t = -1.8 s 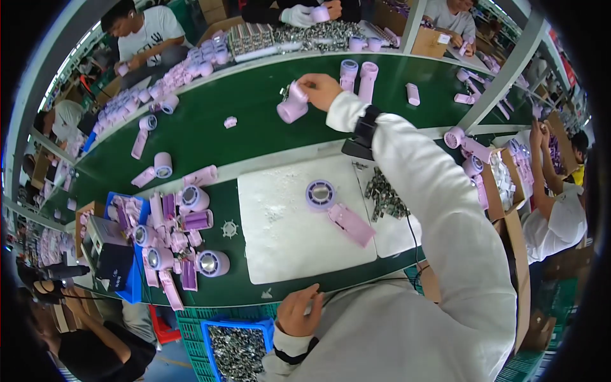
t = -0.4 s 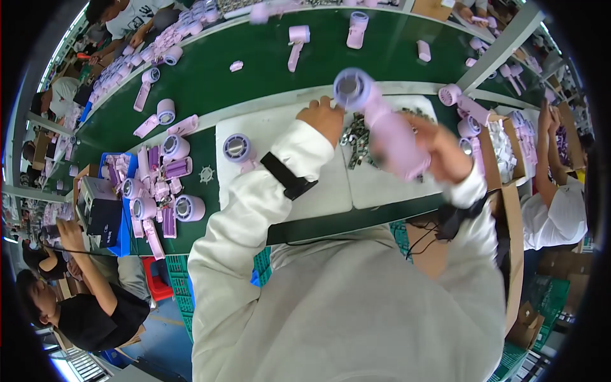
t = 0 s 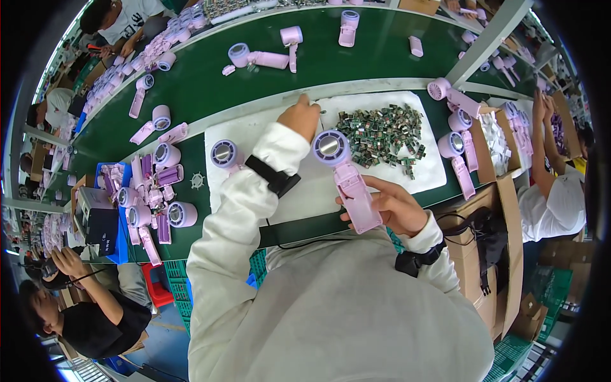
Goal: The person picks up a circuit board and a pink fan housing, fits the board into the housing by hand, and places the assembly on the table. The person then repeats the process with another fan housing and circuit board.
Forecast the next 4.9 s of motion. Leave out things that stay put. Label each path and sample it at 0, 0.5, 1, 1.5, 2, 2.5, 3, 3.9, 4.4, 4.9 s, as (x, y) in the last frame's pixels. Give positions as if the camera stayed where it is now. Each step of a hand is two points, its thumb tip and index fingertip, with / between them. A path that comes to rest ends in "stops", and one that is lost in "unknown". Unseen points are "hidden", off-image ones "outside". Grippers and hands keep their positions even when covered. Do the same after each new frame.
pink fan housing: (348, 181) (312, 180) (308, 182) (309, 184) (306, 183) (305, 183) (310, 189) (312, 198) stops
small green circuit board: hidden (294, 223) (300, 226) (305, 228) (289, 217) (286, 202) (282, 202) (298, 209) stops
left hand: (309, 120)/(310, 116) (289, 231)/(293, 216) (314, 232)/(318, 222) (310, 234)/(310, 220) (296, 225)/(291, 210) (294, 205)/(285, 193) (285, 209)/(283, 190) (292, 218)/(295, 202) (293, 220)/(295, 204) (297, 220)/(298, 205)
right hand: (372, 205)/(347, 180) (330, 203)/(326, 189) (315, 196)/(302, 191) (309, 199)/(300, 195) (301, 198)/(295, 189) (306, 201)/(295, 193) (306, 201)/(301, 196) (308, 210)/(307, 205) (310, 210)/(307, 203) (313, 212)/(312, 204)

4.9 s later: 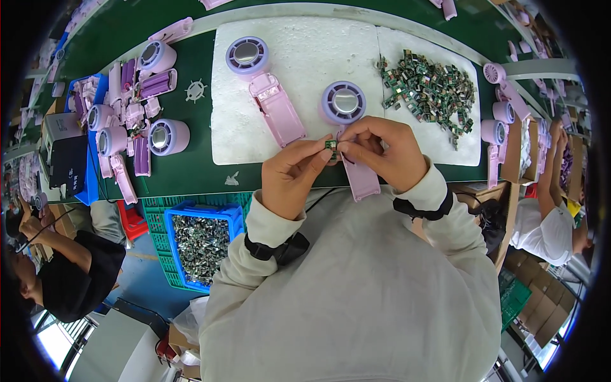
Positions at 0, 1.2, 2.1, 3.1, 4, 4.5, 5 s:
pink fan housing: (351, 139) (348, 130) (357, 133) (359, 134) (353, 132) (344, 123) outside
small green circuit board: (331, 146) (326, 141) (341, 142) (340, 139) (341, 142) (329, 141) outside
left hand: (325, 160)/(330, 143) (321, 154)/(324, 136) (322, 163)/(331, 145) (330, 149)/(333, 131) (332, 156)/(335, 134) (322, 156)/(323, 132) (396, 126)/(401, 99)
right hand: (347, 155)/(349, 145) (344, 166)/(333, 153) (355, 151)/(350, 131) (358, 155)/(362, 138) (354, 149)/(353, 140) (344, 147)/(344, 140) outside

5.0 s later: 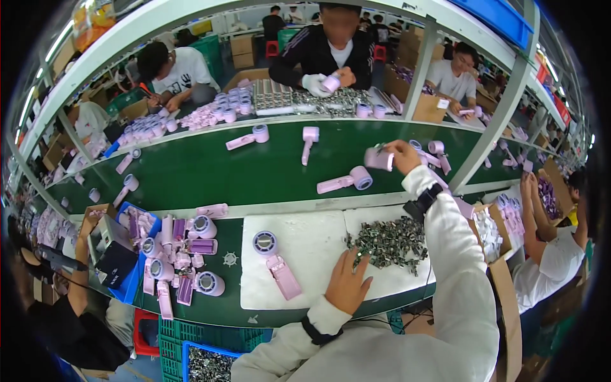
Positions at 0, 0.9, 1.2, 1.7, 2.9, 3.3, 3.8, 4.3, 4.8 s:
pink fan housing: (380, 159) (395, 179) stops
pink fan housing: (347, 180) (362, 179) (339, 209) (317, 266) (320, 273) (322, 281) (322, 281) (319, 283) (324, 290)
small green circuit board: hidden hidden (308, 274) (299, 296) hidden hidden (332, 315) (298, 295) (306, 291)
left hand: (368, 276)/(367, 257) (333, 283)/(339, 272) (307, 286)/(309, 275) (295, 304)/(293, 291) (323, 319)/(329, 308) (325, 323)/(329, 312) (326, 323)/(329, 312) (298, 304)/(296, 292) (304, 300)/(303, 284)
right hand: (385, 149)/(385, 150) (373, 188)/(364, 171) (357, 210)/(343, 183) (338, 259)/(316, 239) (328, 293)/(313, 288) (331, 300)/(317, 291) (327, 299)/(318, 292) (313, 292)/(315, 288) (322, 296)/(319, 289)

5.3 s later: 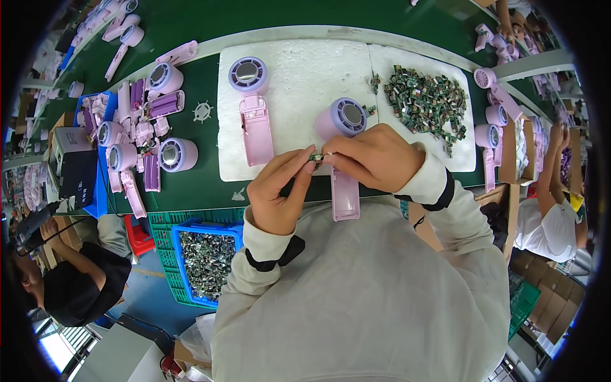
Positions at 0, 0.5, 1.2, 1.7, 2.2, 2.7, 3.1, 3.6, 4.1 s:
pink fan housing: (344, 155) (348, 153) (347, 142) (341, 140) (344, 140) (349, 156) (357, 126) outside outside
small green circuit board: (316, 159) (315, 165) (313, 157) (317, 153) (323, 155) (335, 172) (322, 128) outside (343, 10)
left hand: (309, 169)/(310, 147) (315, 174)/(319, 154) (314, 166)/(315, 150) (315, 162)/(315, 144) (319, 166)/(320, 148) (327, 178)/(334, 162) (320, 151)/(313, 127) (357, 134)/(367, 113) (348, 149)/(361, 127)
right hand: (334, 163)/(331, 154) (338, 164)/(335, 155) (334, 164)/(332, 153) (338, 159)/(334, 148) (341, 155)/(340, 146) (348, 167)/(347, 160) (344, 122)/(339, 111) outside outside

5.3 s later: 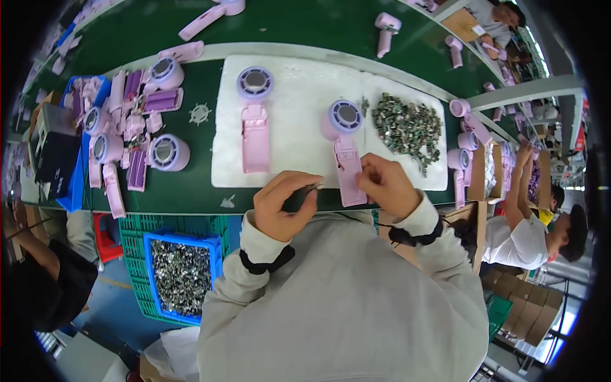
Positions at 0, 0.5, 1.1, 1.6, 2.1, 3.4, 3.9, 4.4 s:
pink fan housing: (347, 150) (327, 151) (328, 159) (328, 162) (328, 160) (332, 166) stops
small green circuit board: (314, 187) (338, 204) (332, 205) (317, 203) (292, 163) (314, 175) (312, 165) (308, 172)
left hand: (310, 193)/(315, 176) (323, 210)/(339, 199) (322, 211)/(334, 197) (313, 207)/(325, 188) (296, 172)/(296, 152) (305, 184)/(312, 169) (306, 174)/(310, 157) (303, 179)/(307, 163)
right hand: (354, 180)/(356, 175) (334, 177)/(320, 160) (336, 185)/(320, 171) (326, 179)/(317, 169) (318, 169)/(316, 160) (326, 179)/(325, 170) (334, 193)/(335, 182) (329, 189)/(324, 175)

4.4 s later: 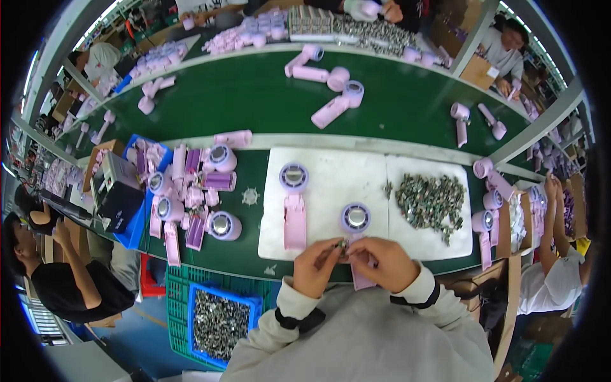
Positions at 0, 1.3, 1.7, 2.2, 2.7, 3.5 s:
pink fan housing: (359, 244) (358, 243) (359, 240) (352, 239) (378, 159) (453, 105)
pink fan housing: (340, 104) (340, 104) (340, 104) (340, 104) (340, 104) (398, 109)
left hand: (337, 253)/(341, 239) (335, 249)/(337, 235) (338, 253)/(341, 240) (333, 255)/(336, 241) (366, 216)/(367, 191) (359, 218)/(368, 202)
right hand: (357, 261)/(353, 250) (352, 249)/(354, 242) (354, 252)/(358, 247) (344, 255)/(348, 248) (393, 147)/(391, 146) (403, 96)/(408, 89)

